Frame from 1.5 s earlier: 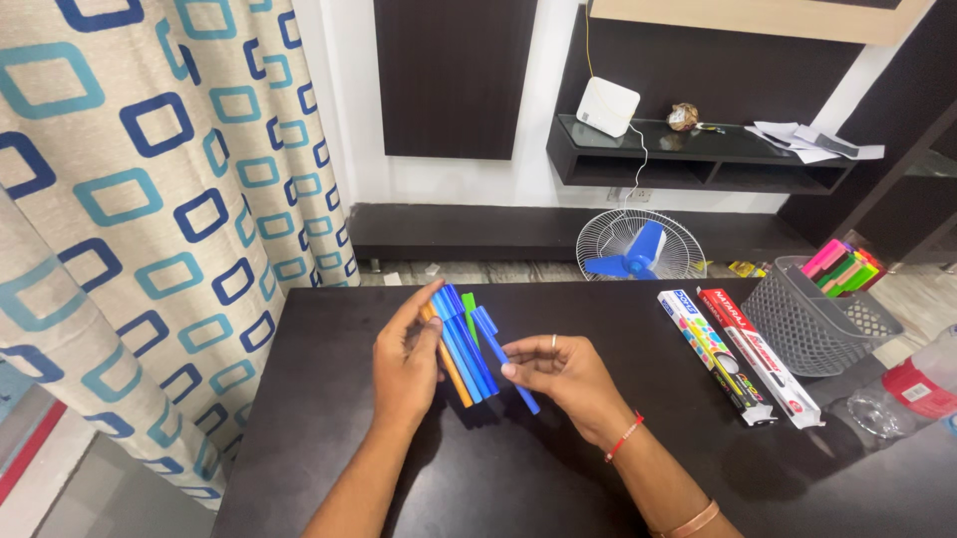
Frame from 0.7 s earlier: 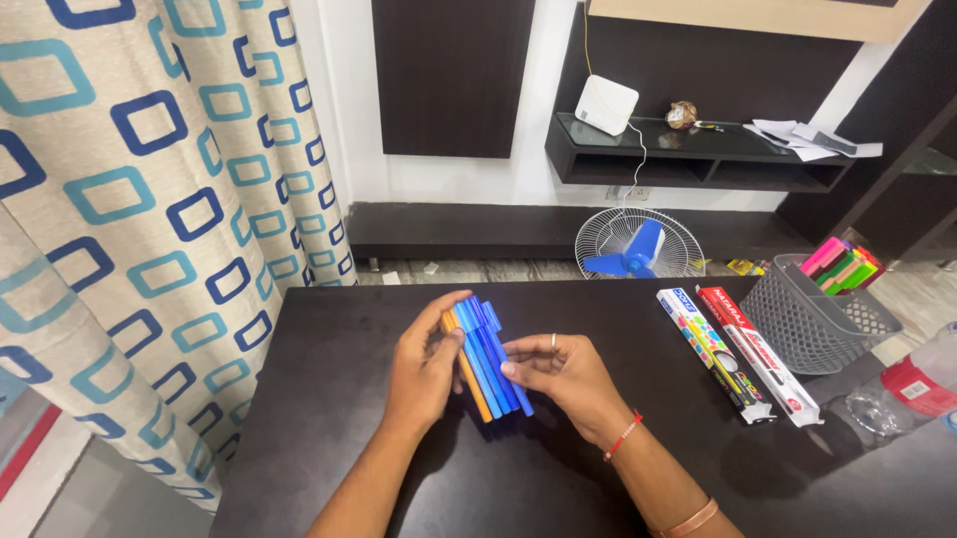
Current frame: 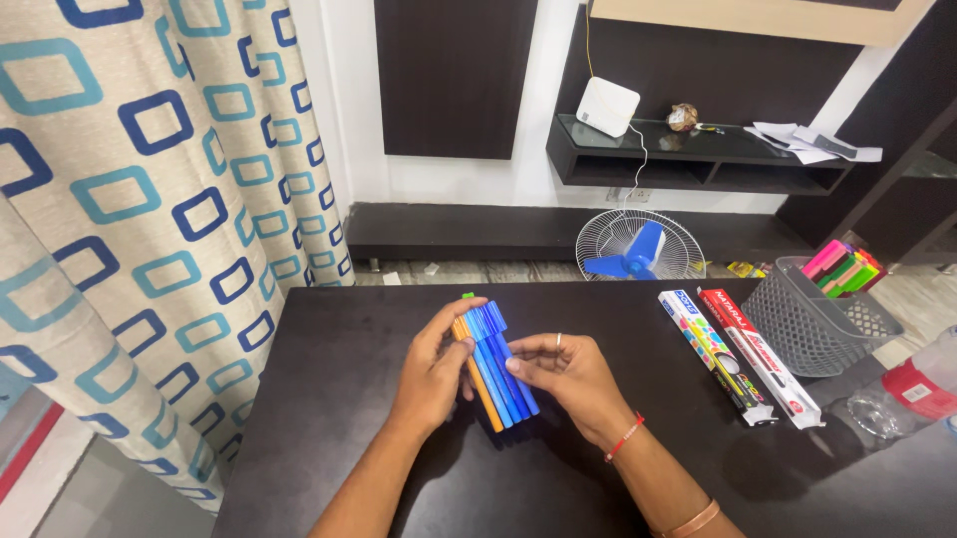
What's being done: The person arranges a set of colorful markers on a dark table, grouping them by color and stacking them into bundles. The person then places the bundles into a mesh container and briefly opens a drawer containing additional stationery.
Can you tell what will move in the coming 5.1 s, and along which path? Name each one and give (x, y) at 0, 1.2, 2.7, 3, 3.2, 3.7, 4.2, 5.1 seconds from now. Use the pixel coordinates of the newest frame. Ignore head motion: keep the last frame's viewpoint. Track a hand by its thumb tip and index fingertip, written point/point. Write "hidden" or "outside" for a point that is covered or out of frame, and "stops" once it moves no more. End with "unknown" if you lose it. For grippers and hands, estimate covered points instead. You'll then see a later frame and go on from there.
bundle of blue and orange markers: (492, 366) (416, 343) (433, 343) (458, 348) (475, 354) (475, 354) (476, 354) (491, 381)
dark blue marker: (513, 360) (433, 339) (451, 336) (476, 340) (491, 346) (492, 347) (493, 347) hidden
green marker: (468, 297) (468, 297) (519, 373) (518, 367) (522, 367) (520, 373) (521, 371) (535, 372)
left hand: (469, 342)/(485, 305) (393, 313)/(387, 286) (409, 317)/(396, 282) (431, 326)/(432, 280) (445, 333)/(462, 292) (444, 331)/(461, 292) (445, 332)/(460, 293) (493, 353)/(489, 316)
right hand: (512, 367)/(505, 351) (493, 386)/(484, 360) (507, 362)/(505, 348) stops

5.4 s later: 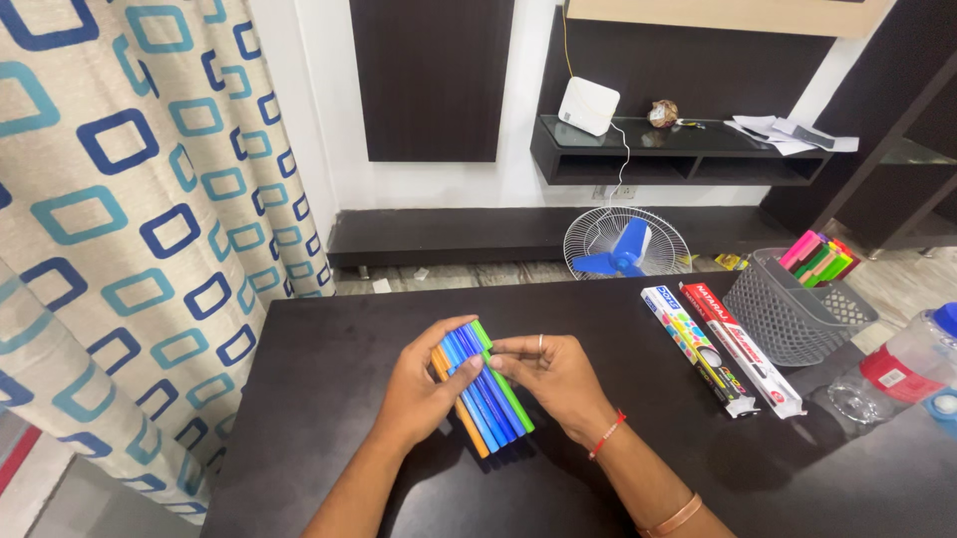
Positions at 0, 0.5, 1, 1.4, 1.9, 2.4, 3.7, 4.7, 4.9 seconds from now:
bundle of blue and orange markers: (480, 389) (492, 393) (549, 333) (804, 223) (801, 238) (786, 258) (790, 305) stops
green marker: (504, 381) (520, 389) (573, 344) (812, 246) (815, 250) (815, 265) (804, 316) stops
left hand: (480, 362)/(477, 323) (492, 364)/(459, 302) (441, 325)/(444, 308) (450, 327)/(452, 310) (447, 325)/(452, 310) (452, 328)/(453, 313) (468, 364)/(461, 335) (478, 460)/(472, 424) (536, 498)/(527, 448)
right hand: (494, 362)/(489, 348) (503, 364)/(496, 320) (576, 324)/(588, 266) (820, 227)/(873, 194) (802, 240)/(840, 208) (799, 265)/(812, 250) (623, 366)/(617, 347) outside outside

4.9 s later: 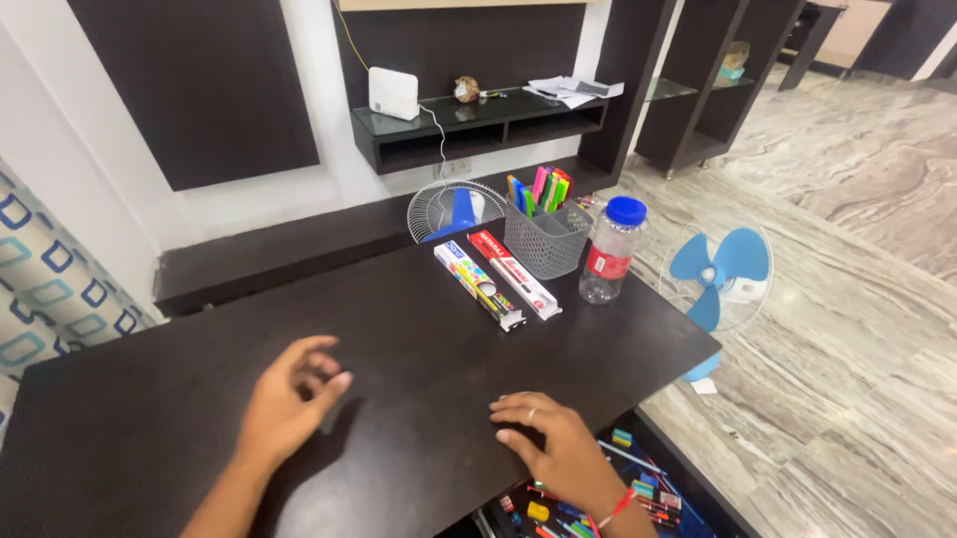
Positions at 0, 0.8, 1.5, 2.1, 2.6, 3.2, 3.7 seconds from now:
left hand: (345, 382)/(334, 346) (609, 469)/(603, 425) (592, 522)/(597, 490) (577, 502)/(578, 484) (570, 494)/(572, 479) (607, 516)/(606, 492) (617, 516)/(606, 490)
right hand: (500, 435)/(495, 416) (633, 464)/(629, 452) (676, 528)/(639, 513) (636, 530)/(633, 519) (620, 524)/(626, 517) (640, 510)/(638, 495) (614, 491)/(614, 447)

